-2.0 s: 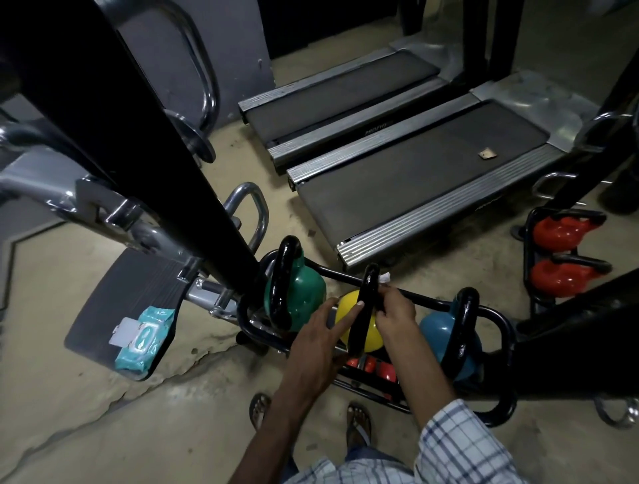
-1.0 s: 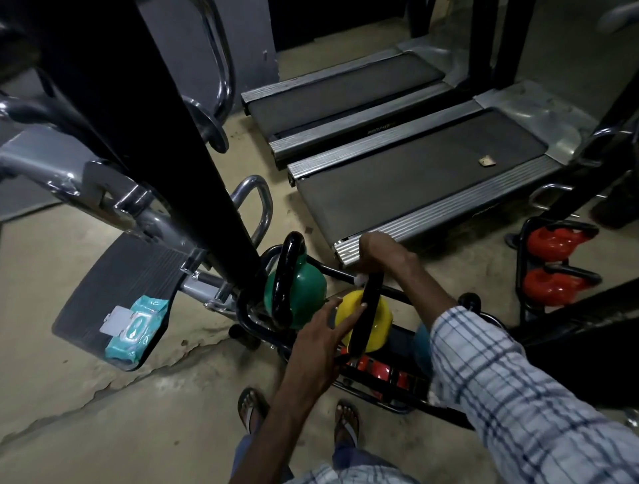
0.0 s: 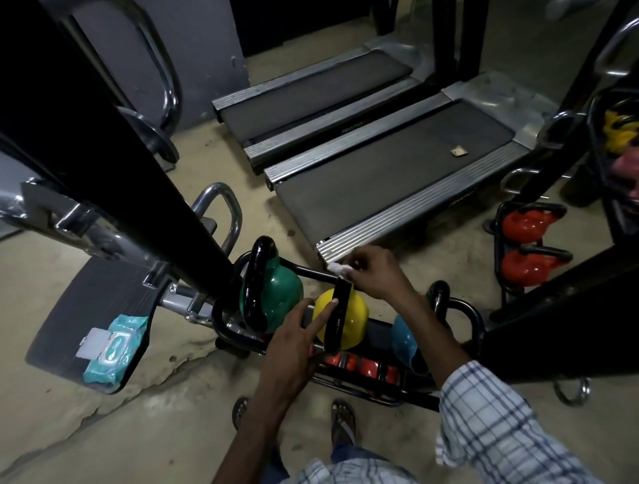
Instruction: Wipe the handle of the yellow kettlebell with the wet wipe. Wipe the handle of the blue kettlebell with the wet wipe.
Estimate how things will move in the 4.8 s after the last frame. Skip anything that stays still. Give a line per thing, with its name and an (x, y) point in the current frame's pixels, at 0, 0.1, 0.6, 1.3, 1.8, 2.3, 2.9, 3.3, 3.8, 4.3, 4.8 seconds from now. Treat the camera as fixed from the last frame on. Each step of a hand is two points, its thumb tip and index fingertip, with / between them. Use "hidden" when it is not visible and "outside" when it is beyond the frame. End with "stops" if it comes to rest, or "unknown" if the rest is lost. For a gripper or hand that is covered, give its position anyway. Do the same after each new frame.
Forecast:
white wet wipe: (339, 269) (366, 266) (430, 305) (431, 285) hidden hidden hidden (453, 294) (433, 300) (438, 288) (441, 287)
left hand: (330, 355)/(333, 297) (337, 356)/(334, 298) (418, 382)/(427, 323) (419, 375)/(429, 321) (409, 364)/(424, 307) (419, 373)/(434, 311) (415, 372)/(434, 311) (415, 372)/(435, 311) (403, 366)/(433, 310) (416, 371)/(431, 314) (426, 376)/(407, 310)
right hand: (341, 273)/(352, 276) (365, 266)/(375, 274) (438, 314)/(434, 313) (432, 285)/(437, 286) (423, 366)/(421, 371) (437, 357)/(431, 350) (443, 321)/(442, 307) (448, 291)/(448, 293) (430, 297)/(430, 296) (432, 290)/(439, 288) (435, 296)/(436, 290)

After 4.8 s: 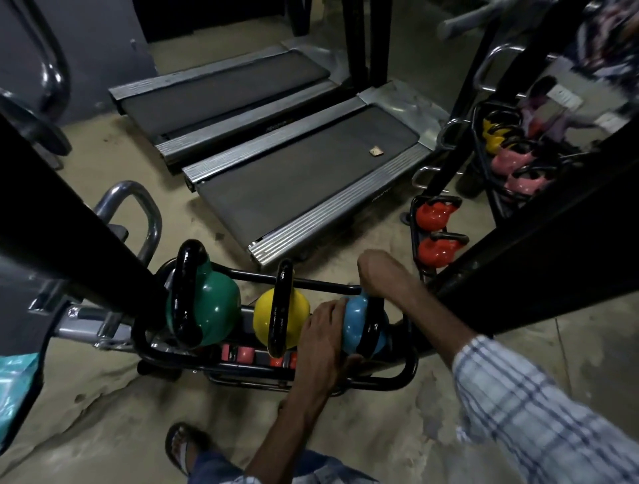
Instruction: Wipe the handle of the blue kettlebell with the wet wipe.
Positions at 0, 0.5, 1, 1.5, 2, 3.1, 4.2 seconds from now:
white wet wipe: (375, 274) (377, 273) (380, 272) (358, 294) (370, 356) (378, 347) (380, 365)
left hand: (368, 359)/(346, 299) (370, 358)/(340, 297) (361, 352)/(366, 288) (361, 360)/(371, 290) (355, 353)/(373, 288) (353, 355)/(372, 289) (356, 355)/(366, 295)
right hand: (370, 283)/(371, 278) (362, 308)/(363, 295) (376, 272)/(378, 276) (368, 317)/(358, 303) (362, 359)/(373, 346) (375, 348)/(373, 333) (372, 364)/(374, 360)

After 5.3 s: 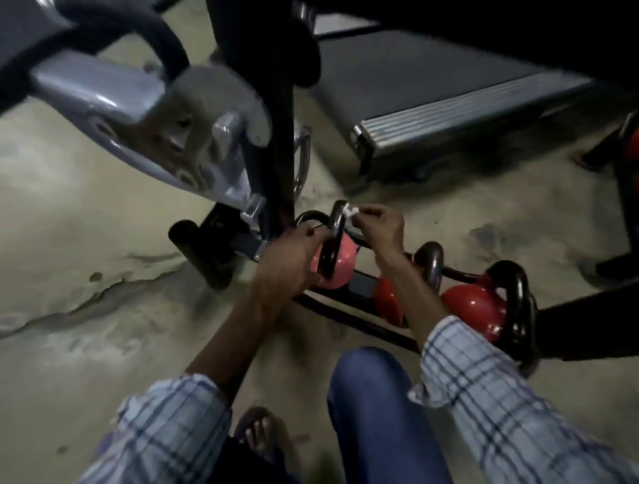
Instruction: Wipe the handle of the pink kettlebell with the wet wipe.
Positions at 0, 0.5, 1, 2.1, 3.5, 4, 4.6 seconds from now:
white wet wipe: (349, 212) (344, 199) (336, 196) (326, 225) (346, 227) (350, 211) (343, 198)
left hand: (319, 277)/(331, 227) (322, 270)/(332, 226) (321, 271)/(330, 225) (323, 278)/(313, 223) (324, 273)/(334, 218) stops
right hand: (346, 214)/(346, 210) (343, 200)/(345, 199) (340, 194)/(341, 197) (337, 223)/(331, 224) (340, 238)/(341, 231) (345, 206)/(348, 209) (340, 200)/(344, 199)

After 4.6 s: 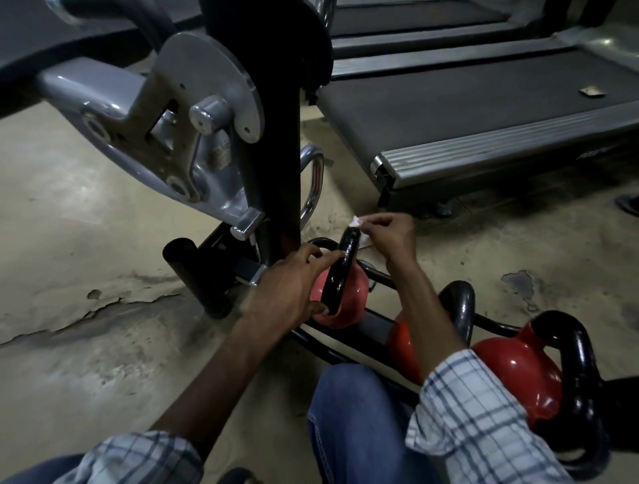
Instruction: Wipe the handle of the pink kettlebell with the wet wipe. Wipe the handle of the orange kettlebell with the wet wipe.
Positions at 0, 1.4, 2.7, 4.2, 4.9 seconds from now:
white wet wipe: (356, 224) (336, 248) (350, 306) (421, 248) (458, 285)
left hand: (325, 307)/(340, 245) (328, 311)/(317, 248) (315, 315)/(335, 250) (338, 322)/(349, 252) (430, 390)/(455, 327)
right hand: (352, 225)/(357, 225) (332, 252)/(340, 244) (350, 309)/(350, 301) (426, 248)/(423, 240) (455, 282)/(458, 278)

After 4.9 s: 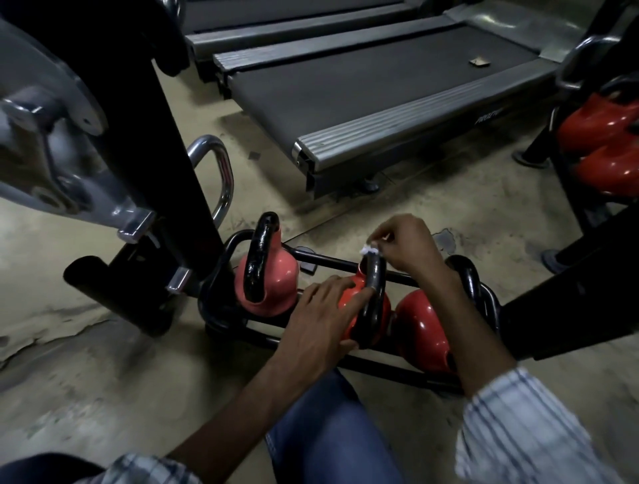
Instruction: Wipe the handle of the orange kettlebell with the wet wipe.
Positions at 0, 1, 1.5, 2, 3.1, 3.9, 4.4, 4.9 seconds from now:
white wet wipe: (369, 250) (369, 251) (358, 339) hidden (361, 252) (355, 286) (352, 311) (362, 310)
left hand: (356, 350)/(367, 287) (357, 349)/(357, 280) (352, 345)/(367, 270) (357, 347)/(370, 271) (361, 345)/(369, 270) (359, 345)/(348, 269) (360, 338)/(332, 268) (360, 341)/(346, 268)
right hand: (366, 248)/(369, 243) (369, 248)/(366, 246) (361, 351)/(353, 343) (378, 328)/(367, 321) (362, 245)/(365, 245) (359, 264)/(362, 256) (355, 291)/(362, 280) (371, 314)/(372, 306)

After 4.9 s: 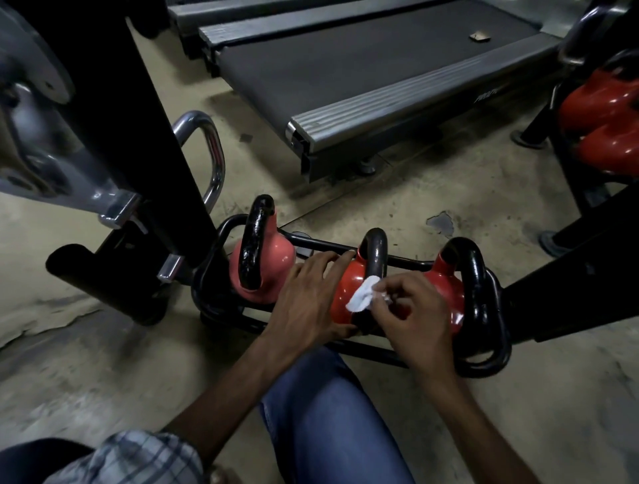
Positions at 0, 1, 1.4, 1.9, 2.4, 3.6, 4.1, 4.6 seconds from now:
white wet wipe: (364, 294) (363, 246) (373, 280) (385, 325) (353, 333) (391, 294) (362, 246) (378, 224)
left hand: (363, 326)/(347, 251) (361, 330)/(372, 259) (359, 332)/(371, 259) (357, 331)/(370, 257) (352, 331)/(371, 254) (368, 329)/(371, 256) (358, 333)/(347, 242) (365, 331)/(369, 249)
right hand: (374, 299)/(376, 291) (384, 258)/(378, 255) (382, 273)/(379, 272) (380, 332)/(385, 321) (351, 335)/(355, 331) (385, 301)/(392, 285) (362, 245)/(357, 240) (382, 225)/(386, 232)

